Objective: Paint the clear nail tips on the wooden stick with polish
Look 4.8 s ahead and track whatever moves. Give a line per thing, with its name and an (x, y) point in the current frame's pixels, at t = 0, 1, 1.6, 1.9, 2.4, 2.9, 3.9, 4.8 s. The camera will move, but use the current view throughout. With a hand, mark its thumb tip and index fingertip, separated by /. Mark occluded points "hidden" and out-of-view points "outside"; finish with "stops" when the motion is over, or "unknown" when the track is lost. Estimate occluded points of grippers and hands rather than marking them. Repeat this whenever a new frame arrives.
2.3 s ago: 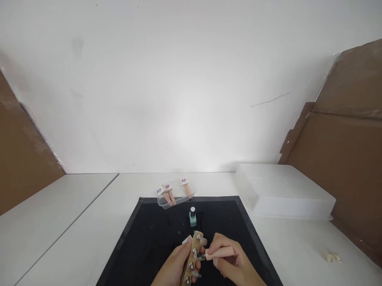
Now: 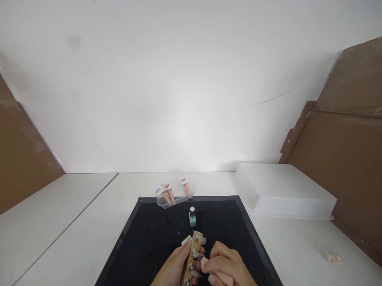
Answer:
pink-handled nail polish brush: (216, 272) (217, 257) (221, 255) (216, 258) (217, 262) (218, 262) (219, 258) (221, 254)
right hand: (210, 271)/(201, 276) (215, 254)/(206, 259) (217, 242)/(214, 263) (213, 253)/(205, 261) (213, 258)/(205, 267) (212, 256)/(206, 269) (212, 249)/(209, 267) (218, 244)/(211, 260)

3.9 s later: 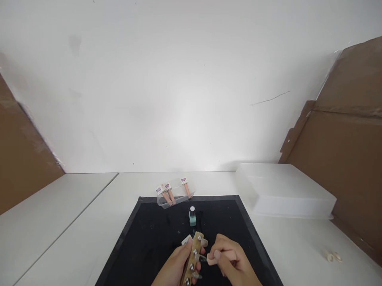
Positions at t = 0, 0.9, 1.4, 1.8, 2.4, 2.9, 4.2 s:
pink-handled nail polish brush: (220, 257) (222, 253) (220, 252) (223, 255) (221, 252) (222, 248) (221, 261)
right hand: (212, 248)/(210, 265) (218, 242)/(211, 259) (218, 243)/(210, 255) (217, 236)/(215, 262) (216, 237)/(212, 254) (217, 234)/(213, 252) (216, 255)/(211, 270)

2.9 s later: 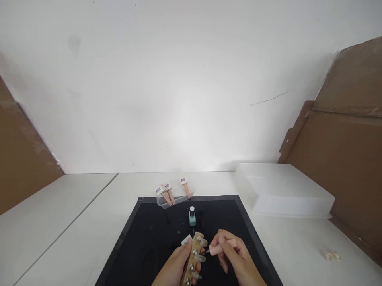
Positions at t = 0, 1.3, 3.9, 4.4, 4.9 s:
pink-handled nail polish brush: (221, 247) (221, 261) hidden (213, 275) (214, 275)
right hand: (217, 233)/(212, 252) (215, 254)/(210, 269) unknown

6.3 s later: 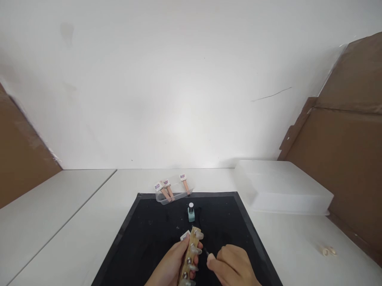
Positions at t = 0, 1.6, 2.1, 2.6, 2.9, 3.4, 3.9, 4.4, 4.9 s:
pink-handled nail polish brush: (217, 267) hidden (216, 252) (213, 252) (215, 251) (221, 250) (215, 258) (215, 265) (218, 271)

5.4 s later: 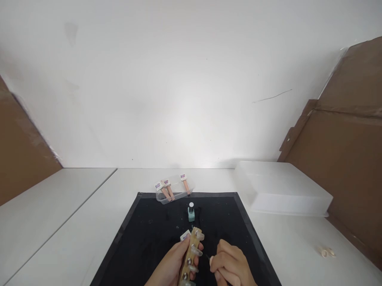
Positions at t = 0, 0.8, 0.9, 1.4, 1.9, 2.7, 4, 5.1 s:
pink-handled nail polish brush: (223, 271) (221, 269) (218, 271) (222, 273) (226, 262) (211, 267) (218, 274) (219, 271)
left hand: (192, 229)/(202, 248) (192, 227)/(201, 248) (191, 227)/(201, 247) (192, 227)/(202, 247) (191, 228)/(202, 242) (190, 233)/(199, 233) (195, 235)/(200, 238) (196, 234)/(201, 237)
right hand: (218, 267)/(214, 276) (215, 266)/(209, 272) (211, 270)/(205, 274) (213, 269)/(209, 280) (218, 258)/(213, 263) (208, 268)/(197, 265) (214, 269)/(206, 273) (213, 268)/(206, 266)

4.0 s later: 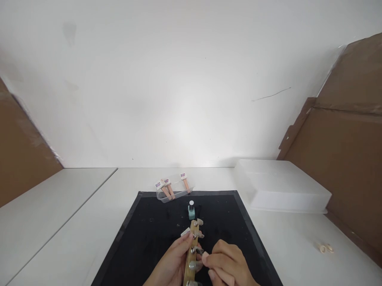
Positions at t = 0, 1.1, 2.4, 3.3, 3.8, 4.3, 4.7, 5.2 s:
pink-handled nail polish brush: (217, 269) (218, 265) (222, 257) (218, 267) (215, 270) (217, 269) (221, 268) (224, 262)
right hand: (214, 263)/(206, 268) (212, 263)/(205, 260) (216, 251)/(213, 264) (212, 262)/(206, 264) (210, 268)/(203, 269) (212, 265)/(205, 265) (215, 263)/(207, 264) (217, 254)/(212, 263)

